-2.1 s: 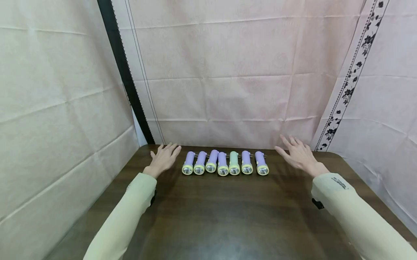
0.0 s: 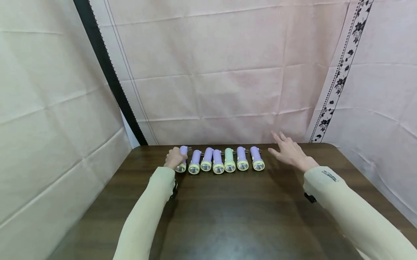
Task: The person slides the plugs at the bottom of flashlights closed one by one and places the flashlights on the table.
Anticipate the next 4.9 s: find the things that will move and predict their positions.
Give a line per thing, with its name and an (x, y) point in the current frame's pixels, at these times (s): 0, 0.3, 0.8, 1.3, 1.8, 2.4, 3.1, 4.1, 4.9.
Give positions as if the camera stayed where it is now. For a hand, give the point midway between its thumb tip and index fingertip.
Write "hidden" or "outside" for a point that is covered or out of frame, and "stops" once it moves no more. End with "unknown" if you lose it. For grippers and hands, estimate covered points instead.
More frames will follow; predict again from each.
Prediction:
purple flashlight: (182, 159) (185, 153) (197, 150) (207, 155) (210, 157) (214, 158) (213, 157) (213, 162) (195, 184)
left hand: (181, 156) (185, 151) (196, 150) (205, 153) (211, 155) (215, 156) (216, 155) (216, 158) (201, 180)
right hand: (270, 140) (265, 138) (255, 141) (244, 145) (234, 149) (227, 152) (226, 153) (223, 154) (233, 158)

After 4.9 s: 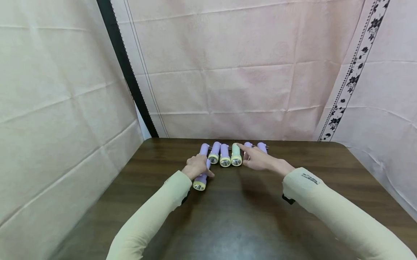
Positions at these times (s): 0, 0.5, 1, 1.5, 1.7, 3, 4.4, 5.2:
purple flashlight: (204, 151) (204, 151) (204, 151) (204, 146) (202, 145) (218, 136) (227, 141) (229, 144)
left hand: (208, 172) (207, 173) (202, 153) (203, 149) (201, 148) (219, 139) (229, 144) (229, 146)
right hand: (239, 152) (241, 153) (246, 154) (249, 155) (251, 154) (252, 141) (246, 142) (244, 143)

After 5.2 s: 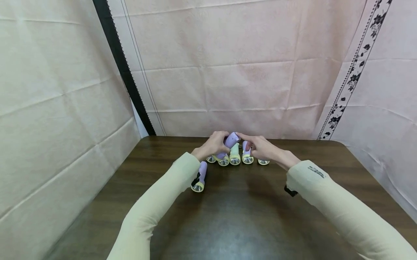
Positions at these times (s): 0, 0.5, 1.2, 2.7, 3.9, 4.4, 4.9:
purple flashlight: (227, 144) (199, 156) (192, 172) hidden (196, 172) stops
purple flashlight: (211, 158) (211, 158) (211, 158) (217, 148) (217, 137) (221, 137) (228, 137)
left hand: (228, 146) (202, 148) (195, 162) (214, 147) (217, 137) (222, 137) (228, 137)
right hand: (243, 142) (244, 150) (244, 150) (250, 145) (253, 136) (249, 138) (246, 136)

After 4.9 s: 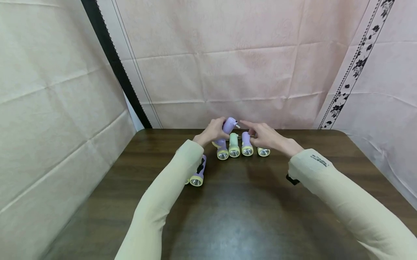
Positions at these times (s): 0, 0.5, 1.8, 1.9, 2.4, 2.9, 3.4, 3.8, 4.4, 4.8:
purple flashlight: (225, 131) (228, 132) (232, 134) (231, 135) (216, 152) (207, 175) stops
left hand: (226, 130) (229, 131) (233, 134) (232, 135) (222, 142) (214, 161) (215, 166) (216, 166) (223, 141) (223, 144)
right hand: (244, 130) (244, 130) (245, 132) (243, 132) (239, 131) (242, 133) (243, 136) (244, 138) (246, 138) (252, 139)

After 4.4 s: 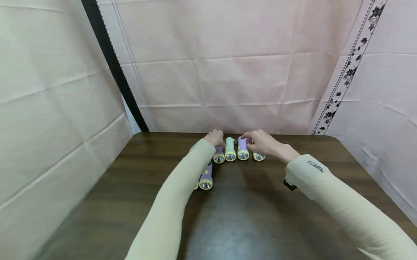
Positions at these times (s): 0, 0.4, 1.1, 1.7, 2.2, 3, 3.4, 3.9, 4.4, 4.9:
purple flashlight: (219, 152) (222, 152) (220, 136) (223, 138) (223, 138) (222, 140) (217, 146) (220, 173) stops
left hand: (220, 145) (220, 147) (218, 135) (222, 136) (225, 138) (225, 138) (225, 136) (226, 158) (225, 164) (228, 163)
right hand: (243, 141) (249, 143) (247, 133) (236, 140) (233, 139) (231, 139) (234, 132) (236, 137) (241, 140) (244, 139)

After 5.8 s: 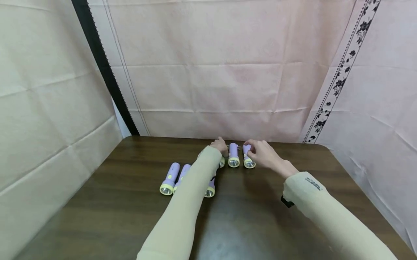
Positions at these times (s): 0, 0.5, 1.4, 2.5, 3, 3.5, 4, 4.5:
mint green flashlight: (222, 157) (216, 136) (220, 141) (218, 145) (218, 144) (220, 161) (222, 183) (223, 185)
left hand: (221, 146) (217, 135) (220, 142) (219, 143) (219, 143) (226, 152) (228, 170) (228, 174)
right hand: (245, 149) (245, 143) (232, 146) (228, 146) (229, 144) (237, 136) (236, 141) (237, 143)

